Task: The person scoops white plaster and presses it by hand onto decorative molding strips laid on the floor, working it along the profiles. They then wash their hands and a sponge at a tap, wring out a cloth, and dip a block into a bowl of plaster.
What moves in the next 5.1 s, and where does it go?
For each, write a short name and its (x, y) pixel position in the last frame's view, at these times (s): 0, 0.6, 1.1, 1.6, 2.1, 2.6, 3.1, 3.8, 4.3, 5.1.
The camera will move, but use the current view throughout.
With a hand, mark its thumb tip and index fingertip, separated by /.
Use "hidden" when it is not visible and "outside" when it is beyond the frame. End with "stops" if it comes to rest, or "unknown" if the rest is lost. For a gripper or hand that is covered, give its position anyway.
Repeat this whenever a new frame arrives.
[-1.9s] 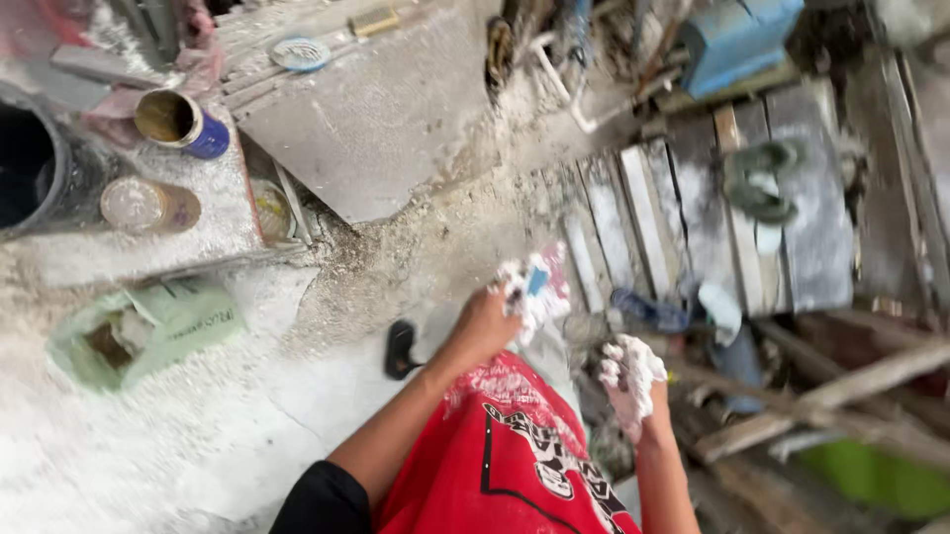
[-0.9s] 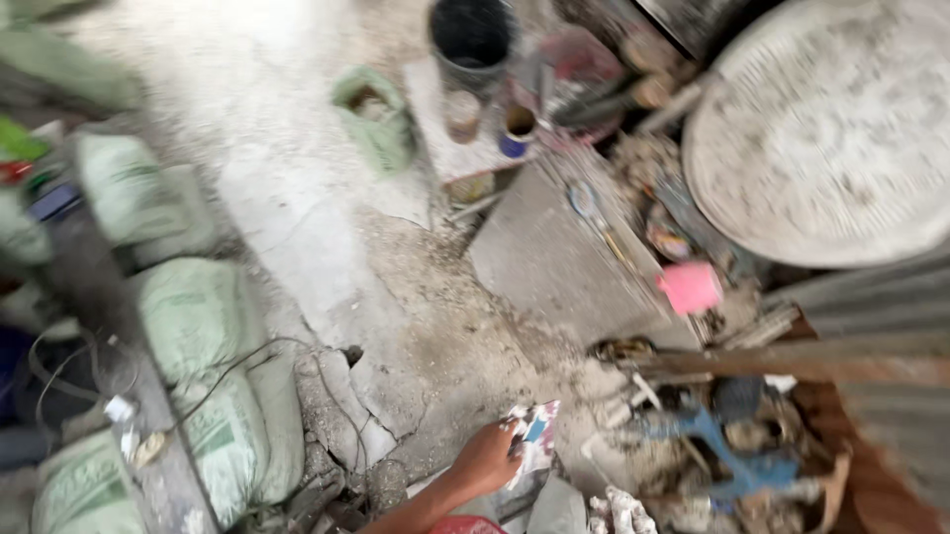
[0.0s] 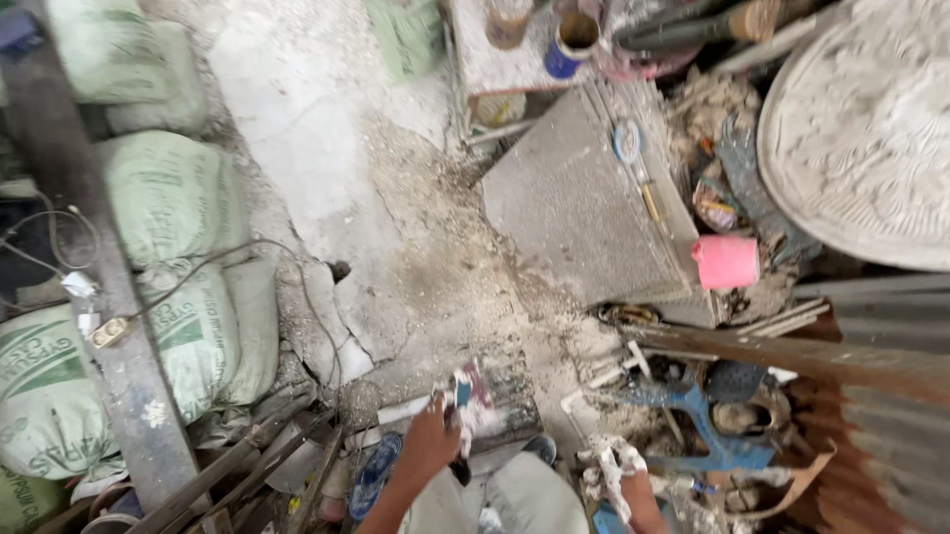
maroon plaster-smeared square card: (472, 400) (496, 358) (494, 322) stops
small blue plastic scraper: (460, 395) (482, 347) (485, 326) (488, 337) stops
left hand: (455, 425)/(438, 392) (486, 355)/(481, 352) (487, 321)/(476, 324) (571, 347)/(572, 344) (596, 375)/(601, 373) (599, 358)/(605, 358) (600, 340)/(593, 352) (600, 363)/(602, 362) (594, 351)/(592, 354) (588, 342)/(586, 353)
right hand: (606, 453)/(601, 450) (575, 419)/(580, 427) (577, 327)/(577, 330) (584, 347)/(575, 348) (597, 339)/(586, 335) (600, 345)/(588, 341) (603, 353)/(587, 348) (596, 341)/(599, 343) (587, 354)/(600, 344) (570, 369)/(579, 346)

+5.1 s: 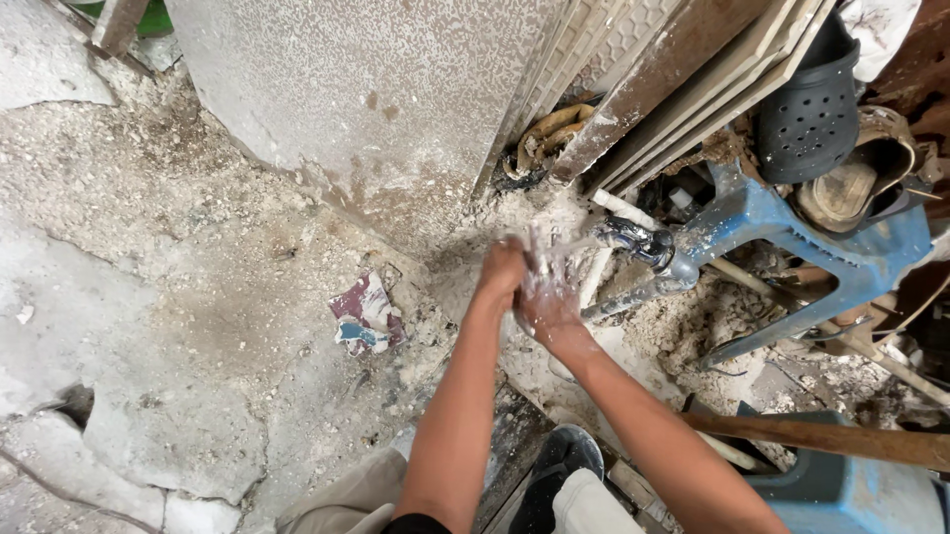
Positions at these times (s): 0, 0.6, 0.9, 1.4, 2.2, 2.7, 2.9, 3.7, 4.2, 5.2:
left hand: (517, 229)/(527, 248) (552, 245)/(551, 228) (539, 220)/(550, 227) (550, 222)/(554, 221) (548, 233)/(546, 224) (547, 225)/(547, 223) (543, 219)/(562, 238) (513, 237)/(551, 241) (535, 229)/(573, 242) (561, 250)/(588, 246)
right hand: (512, 291)/(500, 244) (583, 188)/(516, 171) (588, 193)/(518, 178) (531, 216)/(533, 194) (530, 188)/(510, 214) (531, 201)/(549, 183) (535, 207)/(562, 192) (501, 176)/(509, 180) (501, 173)/(507, 173) (520, 176)/(493, 155)

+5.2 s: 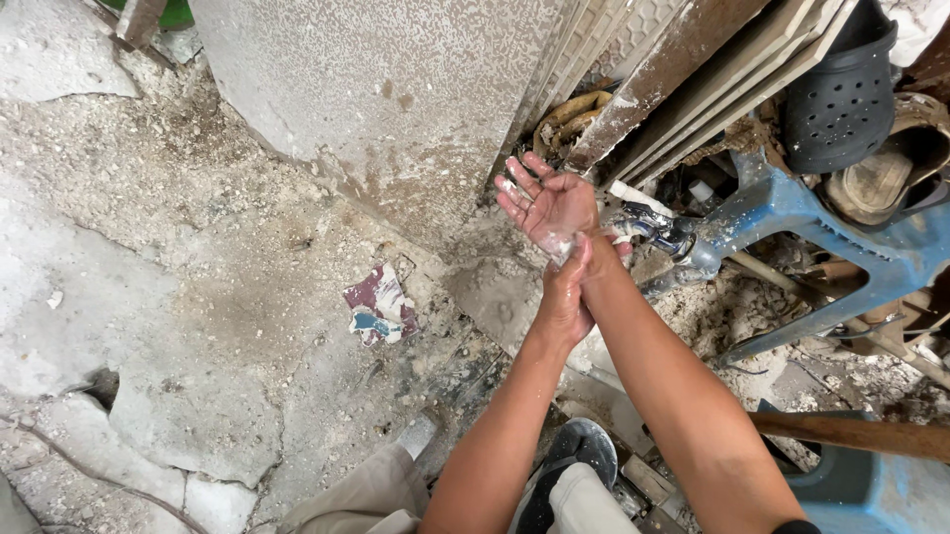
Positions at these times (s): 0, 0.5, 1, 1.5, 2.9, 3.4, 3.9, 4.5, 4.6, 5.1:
left hand: (580, 238)/(607, 234) (556, 220)/(602, 219) (533, 205)/(548, 212) (545, 198)/(550, 191) (575, 257)/(552, 229) (580, 256)/(562, 205) (595, 256)/(564, 203) (591, 270)/(568, 222) (591, 266)/(565, 217) (580, 261)/(566, 231)
right hand: (539, 162)/(512, 141) (555, 146)/(524, 120) (535, 180)/(519, 163) (542, 204)/(534, 219) (550, 191)/(540, 212) (519, 248)/(523, 230) (533, 214)/(549, 198) (543, 183)/(537, 224) (549, 179)/(538, 225) (501, 250)/(507, 222)

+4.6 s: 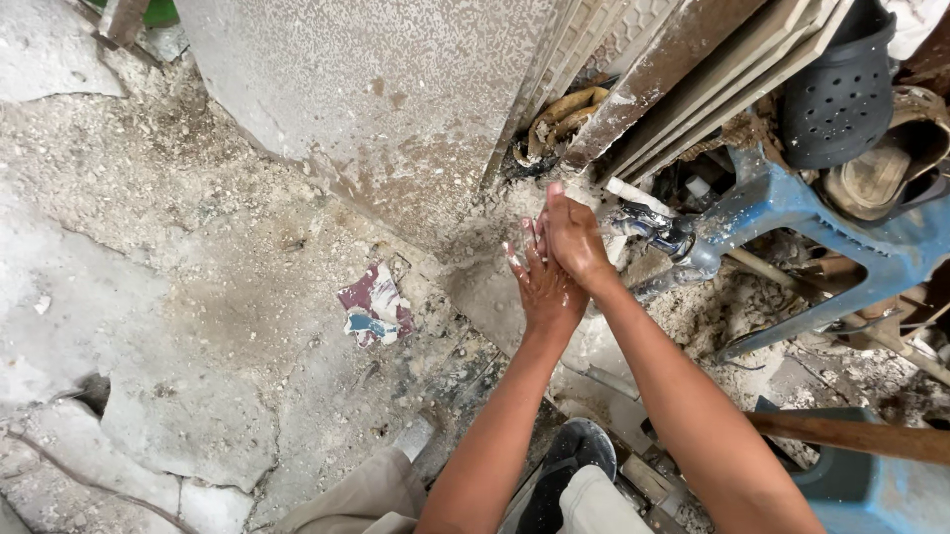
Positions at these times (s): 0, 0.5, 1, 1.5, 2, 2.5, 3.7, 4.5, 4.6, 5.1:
left hand: (588, 264)/(561, 215) (577, 259)/(563, 228) (573, 252)/(562, 228) (594, 274)/(571, 226) (587, 305)/(582, 276) (586, 305)/(587, 280) (589, 287)/(586, 234) (517, 213)/(541, 204) (544, 221)/(545, 203) (498, 203)/(535, 216)
right hand: (545, 177)/(534, 224) (498, 250)/(503, 221) (520, 211)/(514, 213) (517, 195)/(515, 197) (514, 244)/(515, 255) (520, 241)/(521, 252) (532, 219)/(525, 232) (531, 255)/(509, 202) (543, 237)/(525, 197) (506, 292)/(515, 230)

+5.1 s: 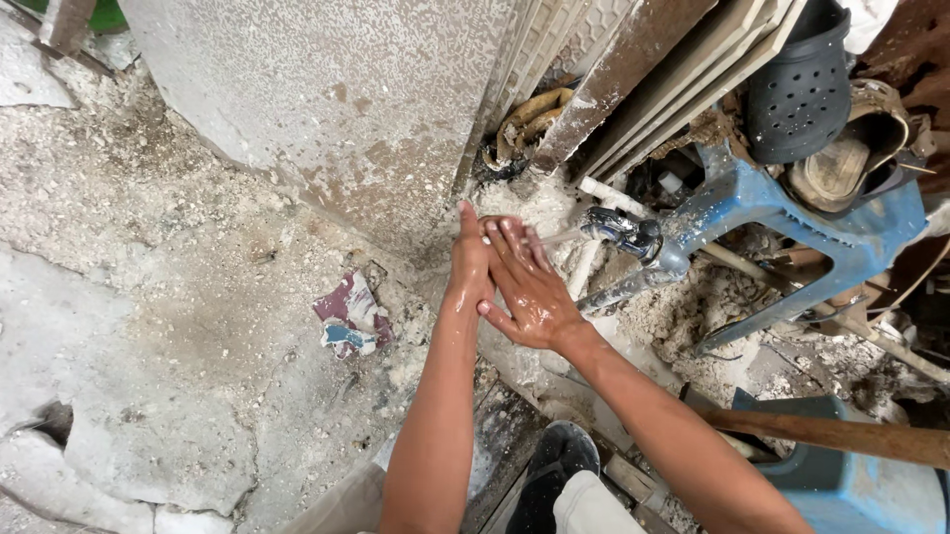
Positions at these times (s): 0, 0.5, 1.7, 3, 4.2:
left hand: (469, 208)/(508, 219) (532, 235)/(531, 222) (507, 218)/(499, 200) (522, 217)/(532, 221) (550, 230)/(537, 213)
right hand: (480, 299)/(487, 235) (510, 282)/(528, 216) (495, 295)/(495, 232) (509, 287)/(514, 225) (499, 286)/(506, 227)

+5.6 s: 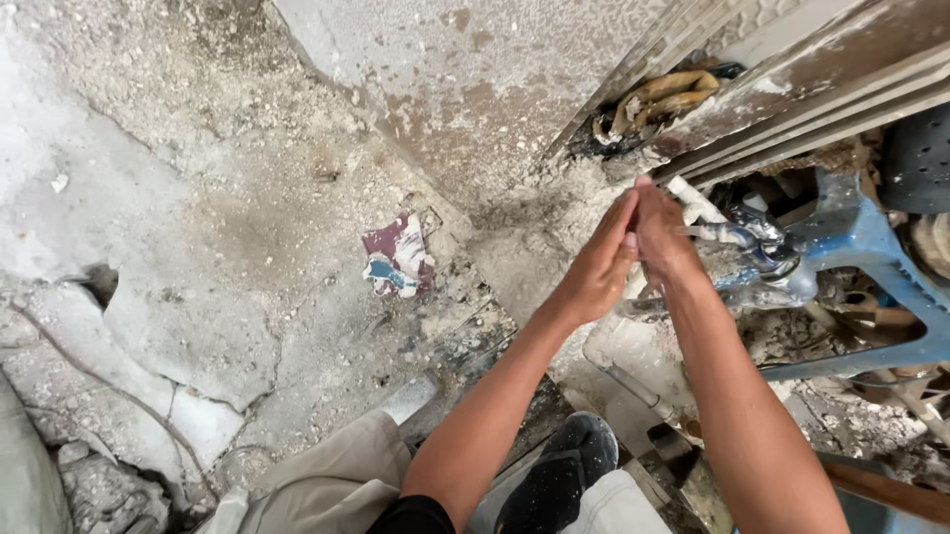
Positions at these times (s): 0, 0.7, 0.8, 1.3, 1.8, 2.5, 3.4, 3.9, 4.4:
small blue plastic scraper: (387, 273) (386, 278) (386, 275) (565, 244) (578, 234) (593, 236) (598, 245) (591, 235) (597, 240)
left hand: (632, 236)/(634, 192) (407, 286)/(381, 282) (395, 282)/(382, 276) (549, 241)/(562, 216) (585, 245)/(587, 237) (601, 242)/(596, 248) (606, 219)/(614, 228) (567, 195)/(613, 209) (601, 224)/(605, 227)
right hand: (648, 182)/(629, 219) (575, 247)/(561, 245) (575, 251)/(563, 248) (573, 250)/(578, 232) (573, 256)/(574, 258) (583, 263)/(585, 253) (574, 273)/(579, 272) (581, 266)/(582, 263) (577, 271)/(569, 270)

